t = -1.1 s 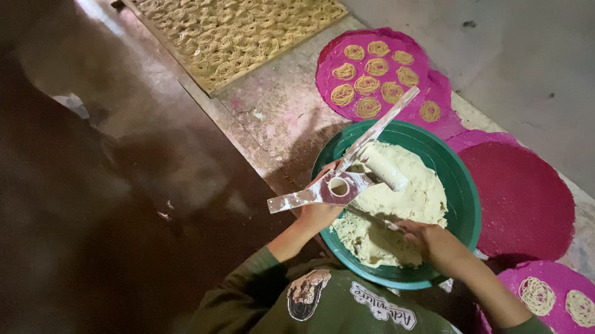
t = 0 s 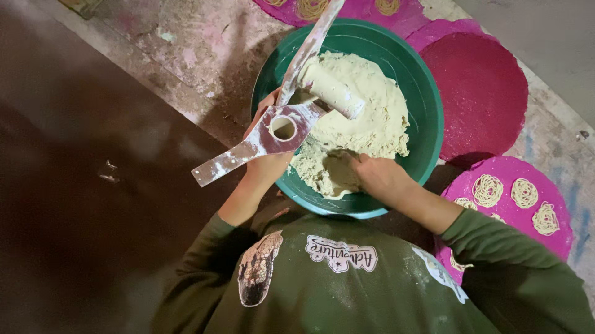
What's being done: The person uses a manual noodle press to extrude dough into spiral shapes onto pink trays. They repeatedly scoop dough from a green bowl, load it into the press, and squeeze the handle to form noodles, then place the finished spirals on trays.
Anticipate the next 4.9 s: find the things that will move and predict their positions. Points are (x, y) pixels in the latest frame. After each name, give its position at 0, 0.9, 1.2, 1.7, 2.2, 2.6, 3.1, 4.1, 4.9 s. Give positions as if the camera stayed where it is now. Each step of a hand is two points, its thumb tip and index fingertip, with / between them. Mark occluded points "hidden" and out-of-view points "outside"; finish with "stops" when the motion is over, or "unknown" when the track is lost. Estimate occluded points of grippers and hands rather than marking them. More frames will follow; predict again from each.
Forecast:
manual noodle press: (284, 127) (313, 132) (297, 108) (291, 111) (321, 118) (281, 77) (292, 69) (319, 118) (357, 161)
long thin dough spatula: (346, 160) (375, 139) (364, 113) (380, 131) (400, 133) (331, 108) (333, 122) (403, 139) (397, 181)
small lump of dough: (337, 169) (331, 133) (302, 104) (301, 113) (334, 126) (289, 82) (299, 79) (327, 123) (345, 150)
left hand: (307, 127)/(290, 96) (326, 143)/(327, 105) (319, 119)/(312, 98) (306, 132)/(305, 106) (332, 130)/(340, 94) (290, 84)/(281, 39) (297, 82)/(288, 42) (332, 131)/(340, 93) (356, 179)/(368, 143)
right hand: (362, 177)/(346, 154) (407, 151)/(393, 151) (388, 124)/(384, 116) (405, 148)/(394, 134) (366, 147)/(357, 132) (348, 143)/(339, 109) (344, 145)/(336, 115) (364, 144)/(358, 132) (510, 219)/(554, 150)

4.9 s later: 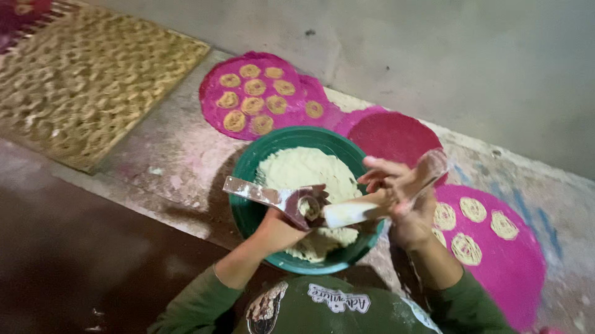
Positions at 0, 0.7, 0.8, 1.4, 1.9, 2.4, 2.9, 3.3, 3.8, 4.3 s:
manual noodle press: (311, 206) (425, 253) (450, 259) (594, 323) (507, 324) (482, 290) (483, 286) (492, 279) (502, 282) (521, 295)
long thin dough spatula: (349, 216) (352, 248) stops
round pink tray with pale noodle spirals: (476, 252) (476, 252) (476, 252) (446, 252) (506, 274) stops
left hand: (323, 225)/(323, 198) (414, 270)/(411, 231) (425, 265)/(417, 230) (379, 244)/(375, 221) (456, 232)/(497, 237) (435, 216)/(445, 224) (433, 211)/(445, 221) (443, 206)/(460, 219) (435, 264)/(437, 242) (464, 211)/(479, 229)
right hand: (393, 203)/(393, 159) (487, 285)/(441, 248) (512, 309)/(453, 282) outside/(553, 332) outside (512, 314)/outside (509, 309)/outside (518, 304)/outside (528, 313)/(512, 331) (548, 317)/outside

